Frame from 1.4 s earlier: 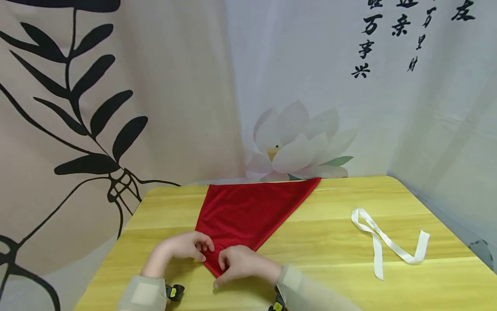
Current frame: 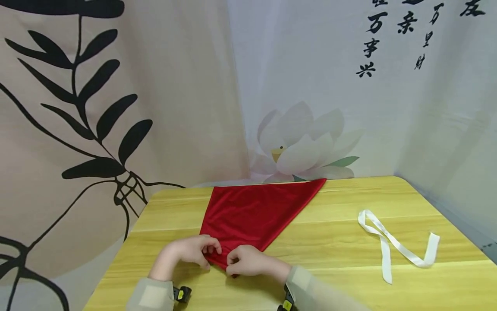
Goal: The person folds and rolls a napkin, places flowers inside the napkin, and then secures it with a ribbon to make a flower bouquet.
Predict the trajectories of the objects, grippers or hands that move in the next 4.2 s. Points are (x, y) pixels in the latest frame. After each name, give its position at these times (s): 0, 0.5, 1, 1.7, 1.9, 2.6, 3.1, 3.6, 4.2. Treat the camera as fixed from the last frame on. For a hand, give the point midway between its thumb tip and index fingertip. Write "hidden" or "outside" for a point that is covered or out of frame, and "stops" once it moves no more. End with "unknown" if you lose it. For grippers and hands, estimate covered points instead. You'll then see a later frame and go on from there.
left hand: (210, 261) (208, 258) (209, 256) (214, 246) (216, 243) (227, 232) (228, 227) (235, 245) (239, 258)
right hand: (226, 271) (228, 269) (229, 269) (233, 261) (235, 257) (244, 248) (248, 247) (255, 248) (259, 247)

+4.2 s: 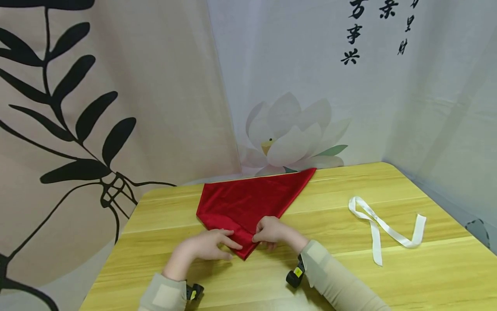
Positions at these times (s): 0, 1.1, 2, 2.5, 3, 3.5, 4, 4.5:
left hand: (232, 253) (222, 241) (222, 239) (221, 239) (221, 237) (228, 238) (227, 232) (228, 230)
right hand: (252, 240) (246, 247) (241, 253) (237, 254) (242, 249) (242, 249) (243, 245) (244, 242)

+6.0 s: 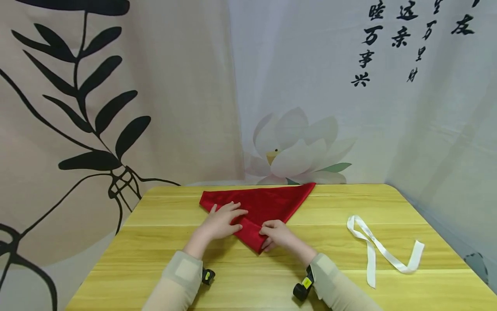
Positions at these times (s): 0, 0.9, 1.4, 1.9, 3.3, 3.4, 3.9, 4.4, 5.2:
left hand: (241, 219) (248, 244) unknown
right hand: (256, 234) (262, 236) (260, 234) (259, 241) (259, 242) (260, 242) (268, 235) stops

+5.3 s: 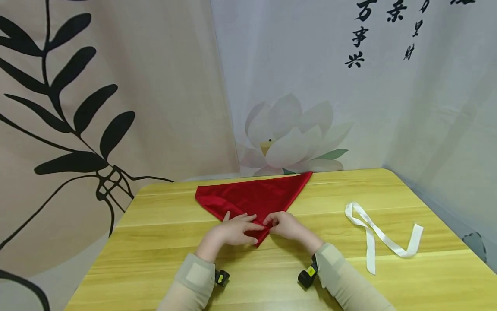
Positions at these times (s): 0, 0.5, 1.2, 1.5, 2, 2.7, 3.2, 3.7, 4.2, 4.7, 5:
right hand: (263, 228) (263, 228) (249, 232) (249, 238) (247, 243) (250, 240) (250, 240) (253, 238) (257, 237) stops

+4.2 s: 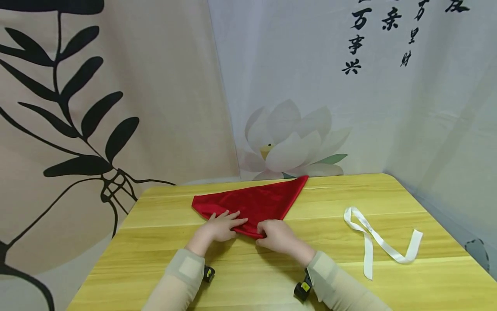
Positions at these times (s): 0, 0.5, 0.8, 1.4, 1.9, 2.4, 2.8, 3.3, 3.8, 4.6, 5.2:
left hand: (239, 227) (228, 222) (225, 219) (225, 217) (226, 213) (227, 206) (224, 202) (217, 198) (203, 197) (193, 194) (200, 190)
right hand: (255, 240) (256, 241) (257, 238) (259, 232) (259, 230) (264, 227) stops

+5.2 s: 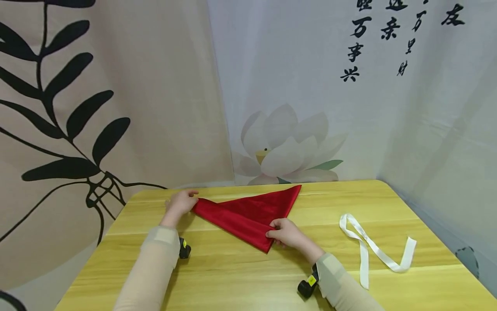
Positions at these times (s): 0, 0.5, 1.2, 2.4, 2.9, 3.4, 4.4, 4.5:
left hand: (194, 194) (225, 206) (256, 237) (256, 240) (257, 243) (254, 241) (222, 221) (228, 223)

